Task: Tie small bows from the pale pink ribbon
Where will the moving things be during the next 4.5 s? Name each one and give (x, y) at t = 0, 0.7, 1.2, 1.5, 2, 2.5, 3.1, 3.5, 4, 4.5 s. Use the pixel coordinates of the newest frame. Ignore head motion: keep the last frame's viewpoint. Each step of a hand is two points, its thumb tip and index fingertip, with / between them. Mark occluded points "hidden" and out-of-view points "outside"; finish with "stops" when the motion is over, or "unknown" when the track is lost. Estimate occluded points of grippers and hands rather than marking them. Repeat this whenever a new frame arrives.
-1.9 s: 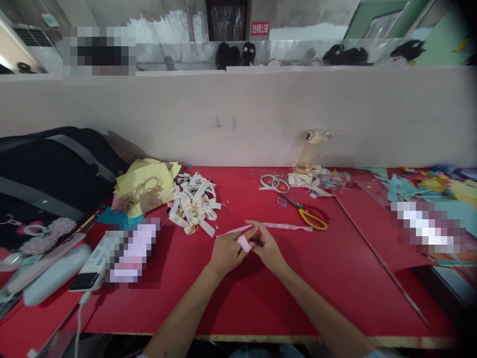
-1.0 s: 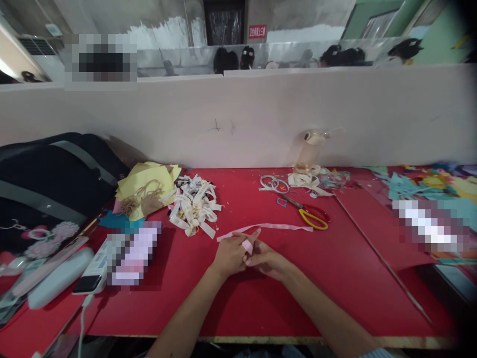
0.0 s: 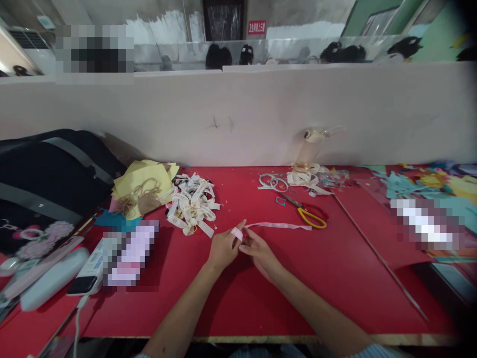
pale pink ribbon bow: (237, 234) (232, 230) (241, 238) (239, 237) (240, 238) (240, 238) (240, 237) (240, 234) (239, 238) (240, 244)
left hand: (239, 237)/(244, 221) (234, 234)/(236, 219) (241, 247)/(250, 230) (240, 247)/(250, 228) (240, 246)/(250, 227) (238, 246)/(247, 229) (240, 243)/(247, 234) (241, 240)/(247, 243) (239, 243)/(239, 250) (242, 244)/(244, 249)
right hand: (242, 247)/(241, 226) (241, 246)/(239, 229) (240, 252)/(236, 251) (241, 252)/(235, 250) (241, 251)/(235, 252) (242, 252)/(238, 255) (241, 250)/(236, 253) (241, 247)/(240, 250) (251, 236)/(248, 238) (247, 241)/(244, 241)

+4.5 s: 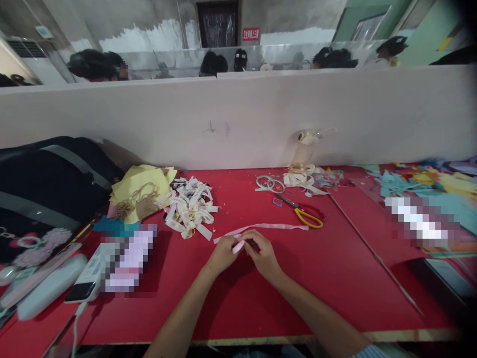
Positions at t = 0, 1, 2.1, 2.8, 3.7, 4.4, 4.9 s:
pale pink ribbon bow: (238, 246) (237, 240) stops
left hand: (240, 246)/(242, 251) (239, 247)/(245, 240) (240, 243)/(249, 236) (242, 243)/(248, 232) (234, 241)/(240, 224) stops
right hand: (244, 242)/(241, 243) (238, 255)/(234, 254) (248, 241)/(245, 240) (244, 245)/(241, 244) (242, 248)/(235, 244) (244, 242)/(241, 241) (244, 244)/(241, 244)

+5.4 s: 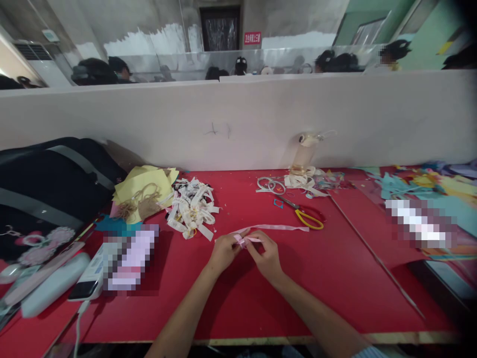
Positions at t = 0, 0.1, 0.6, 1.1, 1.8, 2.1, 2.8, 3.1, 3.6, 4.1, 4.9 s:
pale pink ribbon bow: (241, 241) (241, 241) (240, 247) (231, 241) (223, 233) (223, 232) (222, 230) (229, 234) (236, 238) (239, 241) (233, 236)
left hand: (244, 243)/(250, 232) (245, 243)/(251, 235) (250, 252)/(253, 246) (233, 231)/(240, 222) (223, 224)/(232, 218) (225, 224)/(233, 218) (223, 222)/(233, 216) (232, 227)/(239, 223) (241, 233)/(248, 232) (243, 236)/(245, 245) (238, 233)/(243, 234)
right hand: (248, 241)/(247, 242) (249, 240)/(248, 243) (252, 239)/(253, 246) (242, 245)/(245, 253) (249, 241)/(246, 238) (249, 242)/(247, 242) (248, 239)/(248, 239) (248, 238)/(246, 236) (248, 239)/(247, 237) (249, 237)/(250, 237) (250, 243)/(242, 243)

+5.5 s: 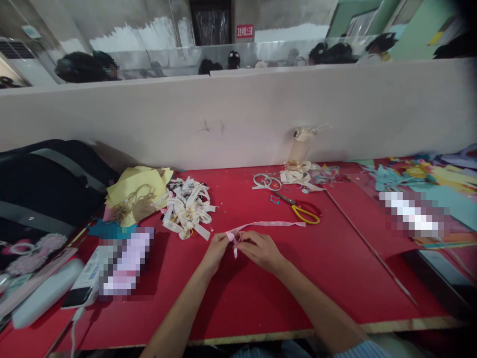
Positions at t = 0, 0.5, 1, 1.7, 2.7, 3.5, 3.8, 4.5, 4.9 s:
left hand: (237, 233)/(241, 236) (236, 236)/(242, 233) (234, 234)/(243, 231) (238, 235)/(245, 228) (236, 233)/(245, 225) (233, 227)/(246, 225) (234, 229)/(246, 224) stops
right hand: (241, 247)/(236, 247) (243, 247)/(237, 248) (244, 248)/(239, 251) (246, 249)/(240, 253) (242, 248)/(235, 247) (238, 243)/(233, 243) (238, 240)/(233, 240) (239, 238)/(235, 236) (237, 239)/(237, 238)

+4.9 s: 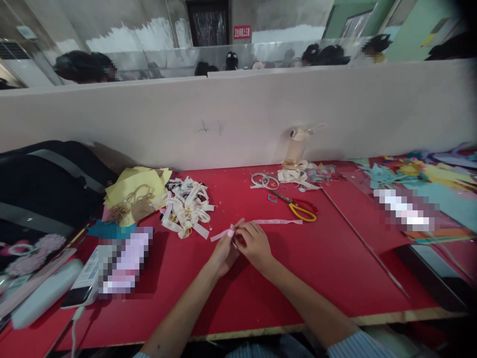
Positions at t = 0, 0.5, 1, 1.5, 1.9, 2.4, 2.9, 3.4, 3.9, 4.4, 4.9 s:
left hand: (234, 228)/(242, 220) (231, 226)/(239, 218) (233, 228)/(240, 231) (234, 227)/(241, 227) (233, 227)/(242, 224) (236, 228)/(242, 231) (236, 231)/(241, 234) (234, 228)/(242, 223) stops

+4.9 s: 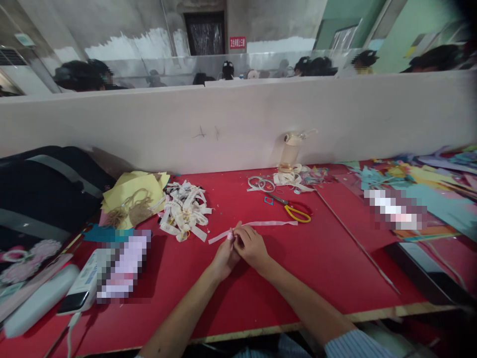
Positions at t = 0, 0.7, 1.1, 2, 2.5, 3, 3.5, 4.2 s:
left hand: (233, 232)/(241, 224) (232, 231)/(240, 223) (231, 231)/(239, 223) (235, 233)/(243, 234) (235, 235)/(244, 235) (234, 235)/(245, 228) (236, 235)/(233, 215) (235, 234)/(235, 216)
right hand: (237, 237)/(234, 236) (237, 239)/(235, 239) (236, 240)/(234, 241) (236, 245)/(236, 246) (238, 245)/(240, 247) (241, 240)/(245, 244) (240, 247)/(245, 260) (242, 249)/(236, 252)

